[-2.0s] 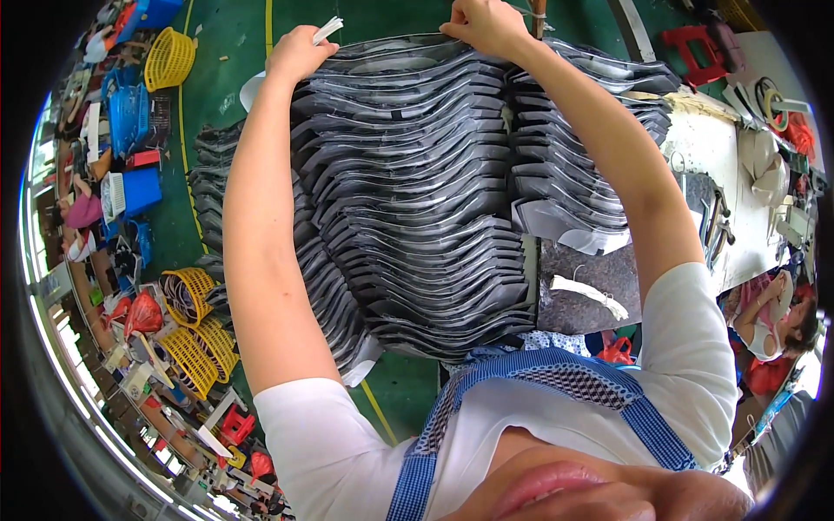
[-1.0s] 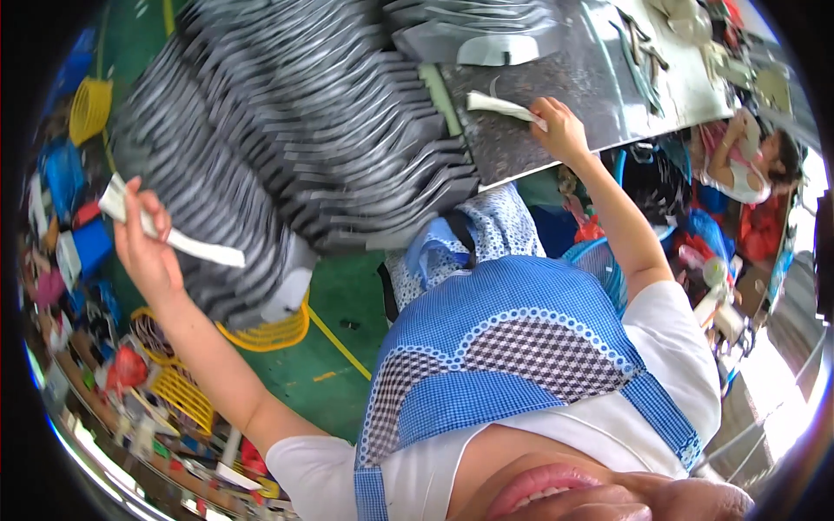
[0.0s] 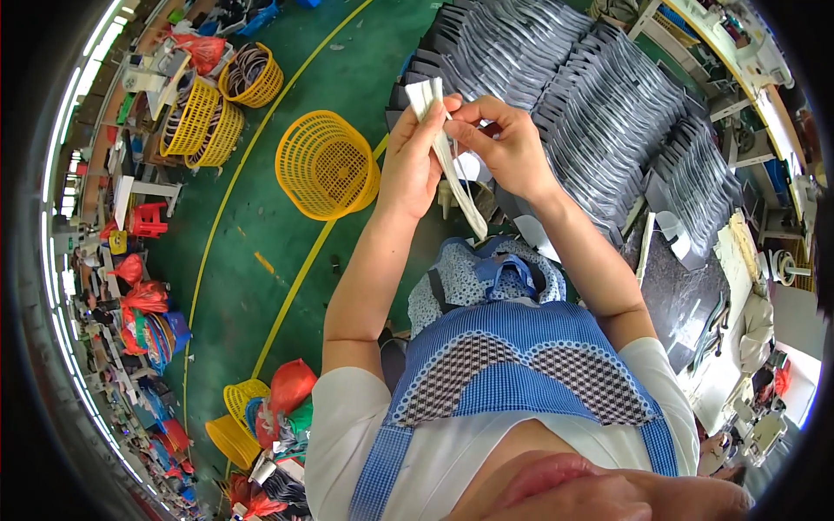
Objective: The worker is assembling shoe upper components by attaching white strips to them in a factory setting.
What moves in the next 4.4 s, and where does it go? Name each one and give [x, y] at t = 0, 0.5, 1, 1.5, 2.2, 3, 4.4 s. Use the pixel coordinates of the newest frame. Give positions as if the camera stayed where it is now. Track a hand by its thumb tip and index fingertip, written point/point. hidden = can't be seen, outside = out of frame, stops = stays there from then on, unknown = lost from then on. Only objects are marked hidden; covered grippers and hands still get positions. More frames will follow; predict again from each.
bundle of white strips: [444, 156] [461, 159] [462, 139] [350, 147] [452, 159] [430, 173] [434, 169]
thin white strip: hidden [542, 122] [500, 112] [591, 179] [500, 170] [475, 199] [475, 181]
left hand: [436, 105]/[453, 106] [490, 122]/[495, 115] [502, 124]/[502, 130] [349, 97]/[351, 114] [496, 170]/[493, 167] [456, 195]/[452, 193] [466, 177]/[470, 174]
right hand: [457, 130]/[458, 130] [543, 143]/[537, 143] [504, 142]/[501, 147] [584, 182]/[586, 180] [504, 178]/[510, 168] [501, 205]/[500, 205] [491, 187]/[483, 189]

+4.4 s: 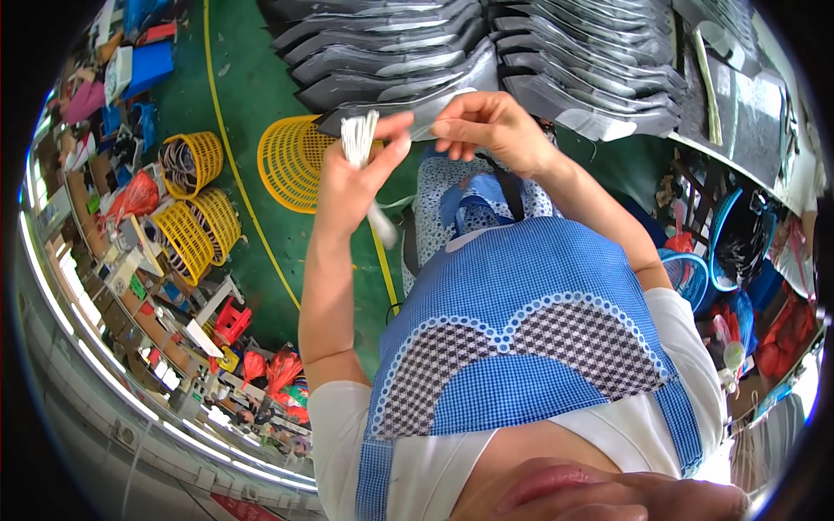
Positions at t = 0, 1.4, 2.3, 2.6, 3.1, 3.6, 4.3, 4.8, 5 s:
bundle of white strips: [364, 167] [373, 167] [371, 200] [302, 279] [339, 206] [381, 204] [370, 175] stops
thin white strip: hidden hidden hidden hidden hidden [444, 5] [373, 100] stops
left hand: [405, 141]/[409, 127] [370, 123]/[398, 127] [348, 176]/[367, 167] [261, 276]/[269, 255] [297, 180]/[336, 169] [344, 152]/[390, 130] [372, 117]/[409, 127] [366, 120]/[383, 122] [370, 121]/[383, 127]
right hand: [444, 123]/[438, 131] [491, 54]/[496, 50] [344, 157]/[352, 159] [361, 55]/[357, 56] [326, 133]/[333, 134] outside [401, 98]/[399, 89] [381, 90]/[384, 91] [386, 104]/[390, 104]

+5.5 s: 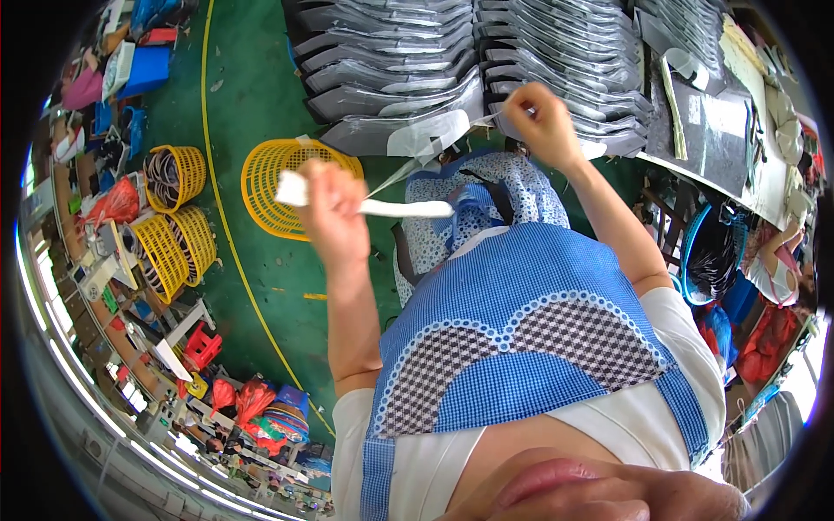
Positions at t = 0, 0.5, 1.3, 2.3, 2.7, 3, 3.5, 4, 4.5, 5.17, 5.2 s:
bundle of white strips: [358, 204] [396, 175] [345, 81] [346, 110] [355, 90] [313, 80] [277, 167] [265, 190] [230, 213] [249, 207] [245, 220]
thin white strip: [420, 159] [438, 143] hidden hidden hidden hidden hidden hidden hidden hidden hidden
thin white strip: hidden hidden hidden [431, 78] [414, 72] [398, 60] hidden hidden hidden hidden hidden
thin white strip: hidden hidden hidden hidden hidden hidden hidden hidden [254, 61] [283, 129] [284, 122]
left hand: [316, 168]/[332, 171] [445, 156]/[443, 148] [365, 76]/[350, 76] [379, 106]/[367, 114] [373, 83]/[359, 87] [343, 57]/[327, 59] [243, 125]/[278, 113] [229, 163]/[265, 144] [198, 179]/[203, 159] [221, 201]/[226, 190] [214, 220]/[223, 206]
right hand: [509, 112]/[512, 111] [479, 148]/[481, 146] [462, 65]/[467, 65] [487, 67]/[485, 66] [457, 60]/[459, 58] [458, 50]/[464, 47] [253, 95]/[251, 98] [233, 142]/[240, 136] [243, 35]/[252, 38] [317, 61]/[321, 60] [328, 45]/[331, 44]

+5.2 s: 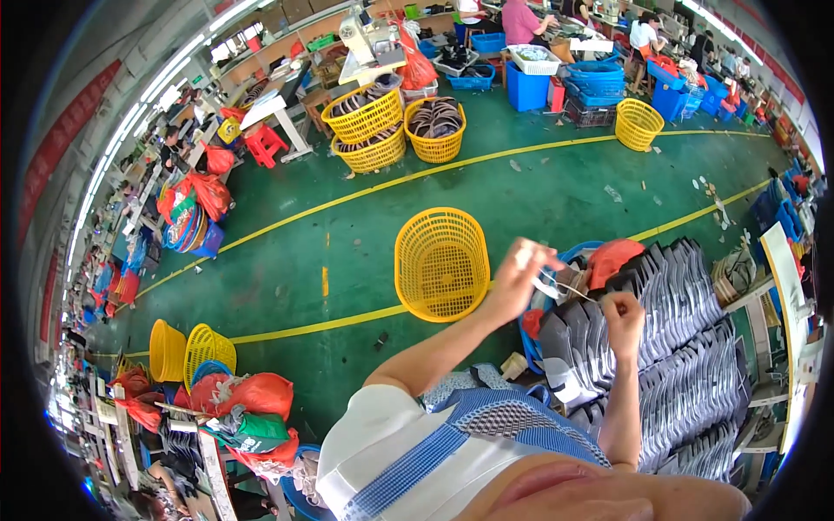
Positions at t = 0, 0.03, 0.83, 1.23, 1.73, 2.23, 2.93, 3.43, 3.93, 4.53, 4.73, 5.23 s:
bundle of white strips: [537, 276] [525, 272] [573, 331] [581, 323] [604, 304] [606, 313] [613, 311] [625, 261] [620, 297] [617, 343] [616, 346] [605, 357]
thin white strip: [577, 292] [581, 292] [588, 342] [607, 372] [605, 343] hidden hidden hidden hidden hidden hidden hidden
left hand: [547, 257]/[545, 255] [530, 248]/[532, 251] [585, 353]/[576, 354] [595, 346]/[592, 343] [608, 318]/[600, 310] [626, 337]/[622, 331] [615, 323]/[609, 313] [624, 277]/[625, 268] [617, 339]/[620, 325] [632, 339]/[635, 337] [630, 349]/[635, 343] [622, 356]/[623, 352]
right hand: [609, 299]/[610, 302] [617, 302]/[618, 304] [590, 354]/[587, 354] [617, 402]/[615, 399] [610, 368]/[610, 369] [639, 341]/[640, 332] [618, 369]/[619, 368] [626, 367]/[627, 371] [630, 330]/[616, 327] [621, 359]/[608, 351] [637, 353]/[639, 348] [634, 353]/[630, 351]

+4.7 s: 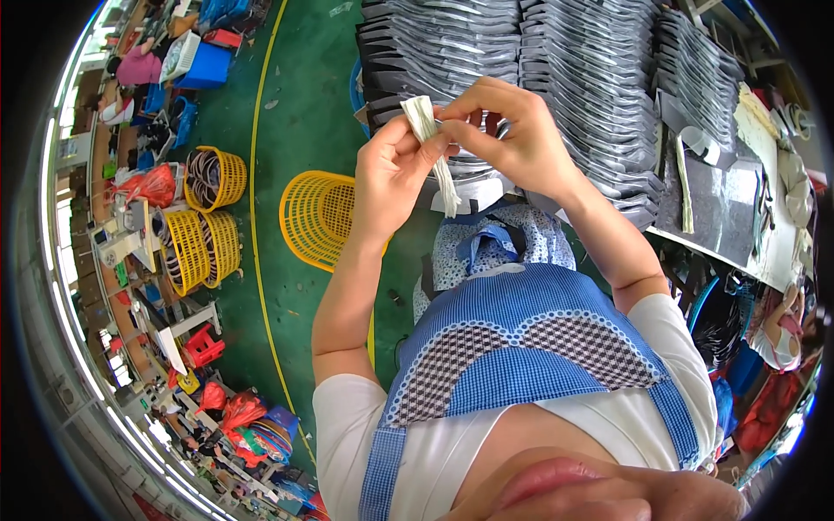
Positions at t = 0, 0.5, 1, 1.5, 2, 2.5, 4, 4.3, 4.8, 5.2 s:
bundle of white strips: [435, 152] [447, 169] [383, 154] [451, 160] [377, 93] [378, 81] [354, 133] [361, 133] [370, 133] [362, 143]
thin white strip: hidden hidden [440, 130] [484, 156] [463, 96] [458, 90] hidden hidden hidden hidden
thin white strip: hidden hidden hidden hidden hidden hidden [399, 111] [405, 119] [417, 123] [408, 110]
left hand: [449, 135]/[450, 116] [457, 144]/[458, 133] [370, 135]/[378, 127] [485, 162]/[484, 157] [418, 89]/[407, 85] [414, 77]/[399, 77] [397, 105]/[392, 106] [410, 111]/[402, 116] [413, 110]/[408, 111] [384, 112]/[380, 112]
right hand: [461, 127]/[459, 117] [465, 122]/[461, 125] [526, 103]/[524, 106] [499, 153]/[500, 148] [506, 103]/[508, 102] [505, 95]/[514, 98] [414, 88]/[407, 86] [418, 96]/[416, 95] [423, 96]/[424, 96] [441, 104]/[444, 101]

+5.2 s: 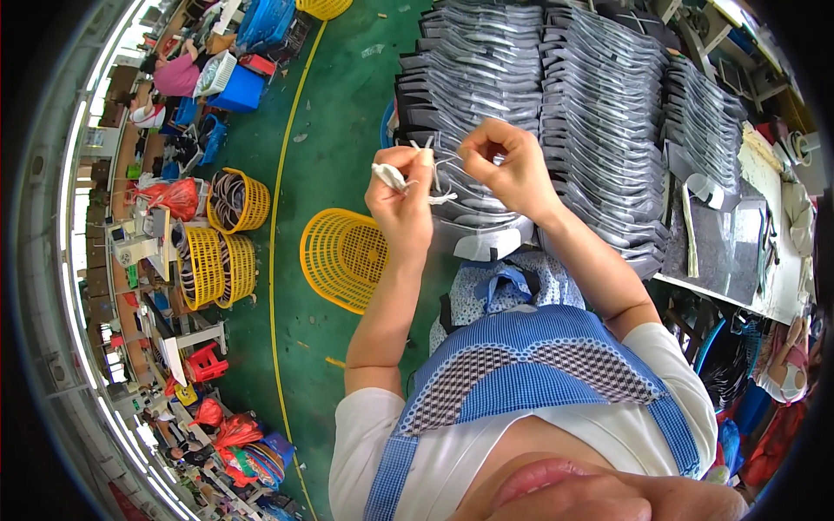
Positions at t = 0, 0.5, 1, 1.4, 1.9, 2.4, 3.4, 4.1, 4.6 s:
bundle of white strips: [404, 186] [394, 202] [465, 186] [403, 122] [419, 118] [408, 98] [483, 141] [413, 116] [405, 85]
thin white strip: [446, 160] [455, 145] [498, 184] [492, 134] [483, 139] hidden hidden hidden hidden
left hand: [426, 160]/[422, 160] [412, 166]/[410, 147] [496, 193]/[489, 195] [450, 134]/[451, 122] [446, 127]/[433, 131] [453, 96]/[438, 101] [511, 158]/[507, 138] [452, 117]/[435, 116] [452, 89]/[436, 92]
right hand: [474, 156]/[476, 154] [504, 145]/[500, 140] [513, 181]/[509, 179] [531, 144]/[535, 144] [523, 145]/[528, 146] [524, 119]/[526, 117] [524, 153]/[522, 154] [525, 134]/[532, 136] [504, 115]/[500, 107]

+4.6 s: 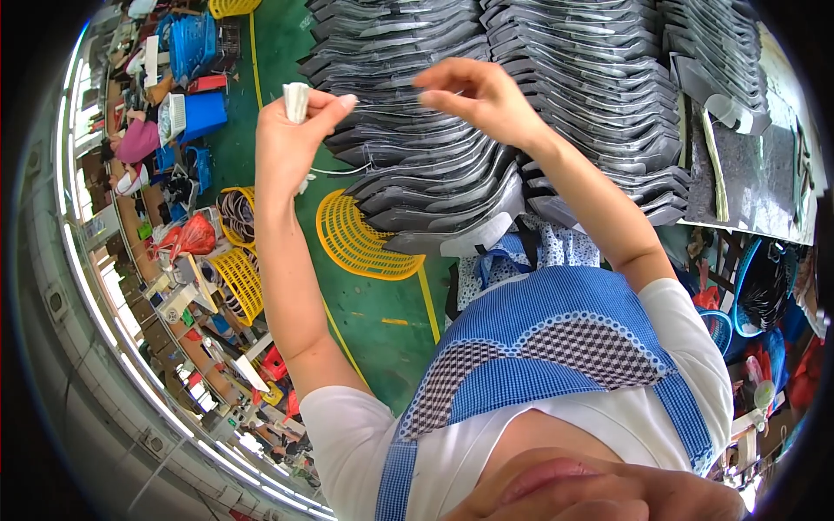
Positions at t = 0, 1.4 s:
left hand: [352, 101]/[339, 109] [329, 114]/[322, 115]

